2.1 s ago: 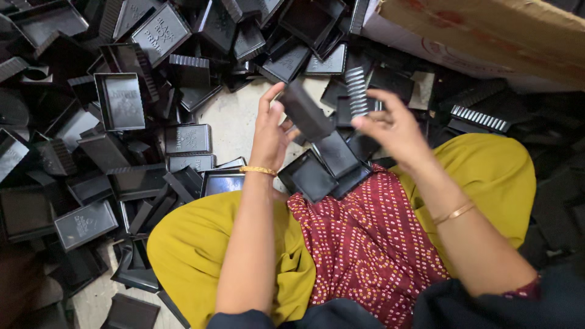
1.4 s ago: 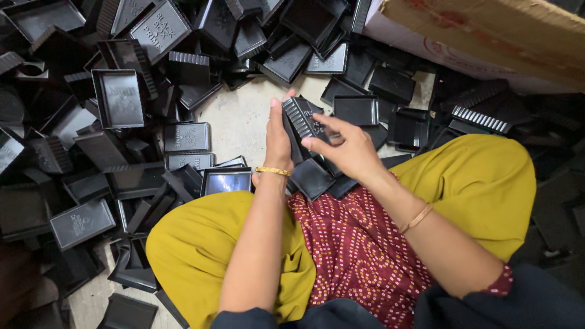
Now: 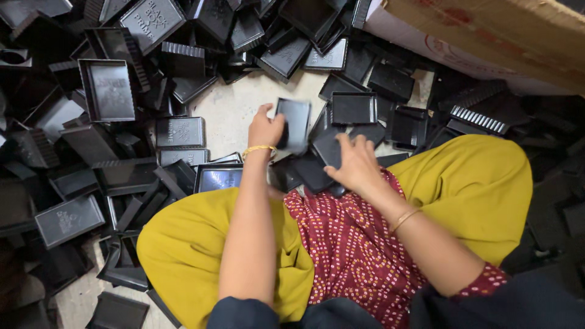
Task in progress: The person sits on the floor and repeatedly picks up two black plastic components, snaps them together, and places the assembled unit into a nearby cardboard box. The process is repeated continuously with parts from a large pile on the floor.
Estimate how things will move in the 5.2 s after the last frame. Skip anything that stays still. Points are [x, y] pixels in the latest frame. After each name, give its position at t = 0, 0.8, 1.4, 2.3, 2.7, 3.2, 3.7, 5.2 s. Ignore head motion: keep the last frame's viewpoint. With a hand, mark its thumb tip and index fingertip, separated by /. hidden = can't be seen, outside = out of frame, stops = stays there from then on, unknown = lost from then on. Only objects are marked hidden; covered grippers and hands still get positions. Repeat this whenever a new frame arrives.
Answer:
ribbed black plastic lid: [331, 148] [307, 113] [303, 128] hidden hidden hidden hidden hidden
black plastic tray: hidden [307, 176] [307, 176] [305, 172] [307, 164] [307, 123] [306, 127] hidden
ribbed black plastic lid: hidden hidden hidden [318, 149] [368, 102] [321, 128] [323, 124] hidden
left hand: [283, 113]/[271, 98] [278, 89]/[307, 95] [270, 87]/[304, 86] [302, 138]/[301, 131] [305, 143]/[302, 131] [296, 99]/[299, 91] [291, 94]/[307, 89] [325, 117]/[332, 86]
right hand: [327, 171]/[338, 138] [303, 134]/[313, 101] [306, 140]/[307, 113] [309, 151]/[321, 139] [370, 117]/[371, 99] [316, 150]/[333, 123] [312, 142]/[333, 111] [384, 101]/[386, 79]

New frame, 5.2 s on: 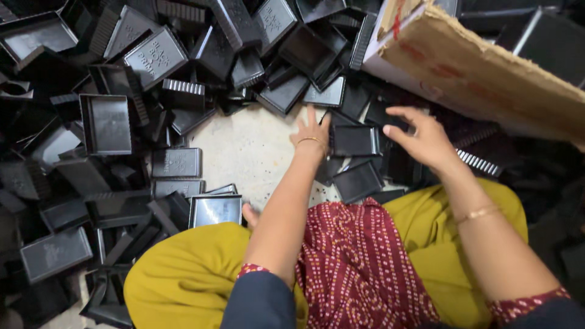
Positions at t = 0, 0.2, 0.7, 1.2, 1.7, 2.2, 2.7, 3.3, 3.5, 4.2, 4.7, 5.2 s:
black plastic tray: [327, 142] [321, 153] [290, 167] [253, 149] [253, 148] [230, 151] [231, 144] [217, 122] [232, 109] [270, 137] [306, 165] [339, 149]
left hand: [323, 140]/[330, 110] [308, 151]/[316, 136] [283, 144]/[276, 151] [236, 132]/[238, 133] [239, 126]/[241, 131] [216, 129]/[223, 131] [218, 122]/[220, 124] [203, 101]/[207, 101] [213, 86]/[213, 83] [264, 118]/[260, 104] [298, 155]/[303, 141] [331, 164]/[326, 142]
right hand: [381, 127]/[383, 106] [389, 144]/[400, 101] [410, 149]/[410, 128] [470, 153]/[500, 151] [555, 172]/[561, 166] [406, 174]/[408, 160] [444, 296]/[495, 268] [465, 189]/[488, 175] [485, 279]/[529, 311] [469, 215]/[482, 223] outside [418, 134]/[422, 109]

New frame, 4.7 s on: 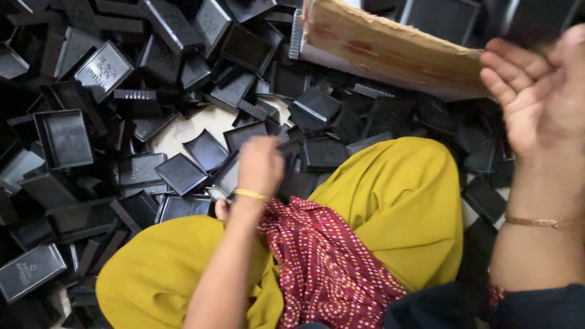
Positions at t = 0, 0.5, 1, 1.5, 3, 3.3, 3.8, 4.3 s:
black plastic tray: [285, 163] [315, 143] [290, 127] [330, 113] hidden hidden hidden hidden
ribbed black plastic lid: hidden [378, 146] [364, 149] [357, 115] hidden hidden hidden hidden
left hand: [277, 156]/[280, 141] [310, 159]/[302, 138] [286, 138]/[275, 128] [315, 142]/[321, 124] [282, 163]/[287, 156] [385, 216]/[407, 203] outside [442, 281]/[445, 274]
right hand: [556, 42]/[522, 42] [387, 119]/[388, 94] [369, 161]/[364, 139] [354, 136]/[358, 105] [490, 197]/[491, 198] [487, 187]/[492, 185] [466, 242]/[485, 227] [443, 324]/[455, 318]

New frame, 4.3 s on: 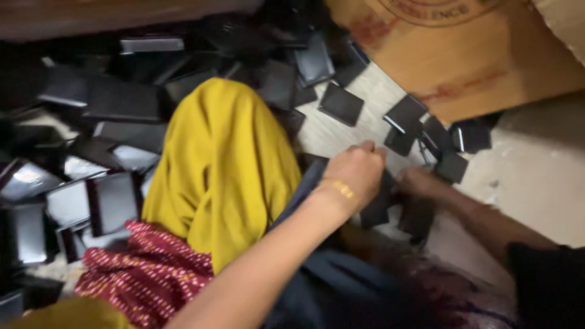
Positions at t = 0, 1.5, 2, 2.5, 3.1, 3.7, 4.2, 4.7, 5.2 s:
stack of black plastic pieces: hidden [381, 127] [354, 146] [348, 144] [341, 141] [398, 116] [395, 102] [411, 89] [376, 67]
flat black plastic piece: [377, 203] [360, 180] [278, 85] hidden hidden hidden hidden hidden hidden
black plastic case half: hidden hidden hidden hidden hidden hidden hidden [256, 53] [172, 110]
left hand: [374, 172]/[374, 165] [371, 208]/[354, 168] [311, 118]/[305, 117] [306, 88]/[285, 71] [331, 118]/[302, 111] [353, 146]/[327, 105] [286, 47]/[285, 31] [248, 72]/[231, 54] [197, 123]/[169, 118]
right hand: [396, 197]/[403, 186] [373, 138]/[374, 122] [357, 153]/[358, 129] unknown

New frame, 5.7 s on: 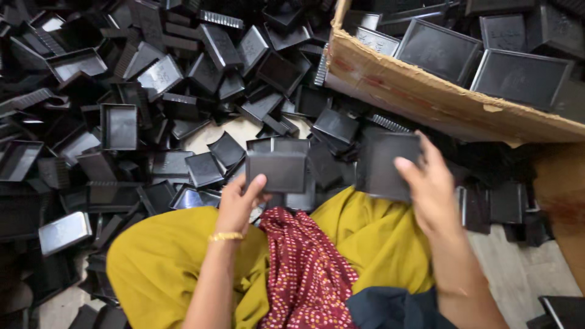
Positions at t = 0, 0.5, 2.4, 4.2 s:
stack of black plastic pieces: [389, 165] [500, 54] hidden hidden
black plastic case half: [276, 172] [322, 168] hidden hidden
left hand: [266, 177]/[269, 173] [293, 190]/[298, 185] unknown
right hand: [404, 168]/[417, 141] [480, 107]/[497, 87] outside [338, 45]/outside

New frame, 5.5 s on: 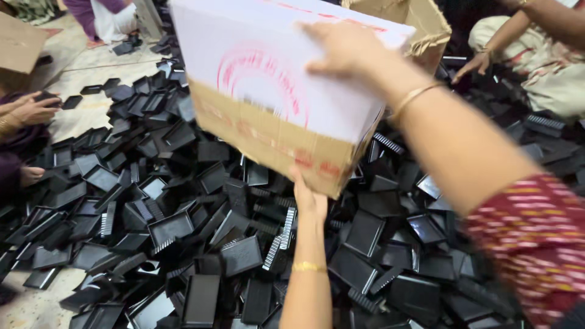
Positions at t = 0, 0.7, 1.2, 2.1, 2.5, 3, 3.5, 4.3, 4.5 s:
white and brown cardboard box: [288, 91] [323, 205] [354, 152] [470, 169] [451, 148] [513, 150] [364, 157] stops
black plastic case half: hidden hidden hidden hidden hidden hidden hidden [302, 328] [327, 310]
left hand: [289, 158]/[304, 141] [342, 321]/[353, 289] [312, 260]/[320, 231] [381, 248]/[372, 230] [379, 206]/[372, 190] [237, 298]/[242, 285] [273, 267]/[278, 258] outside/[292, 304] [319, 316]/[320, 285]

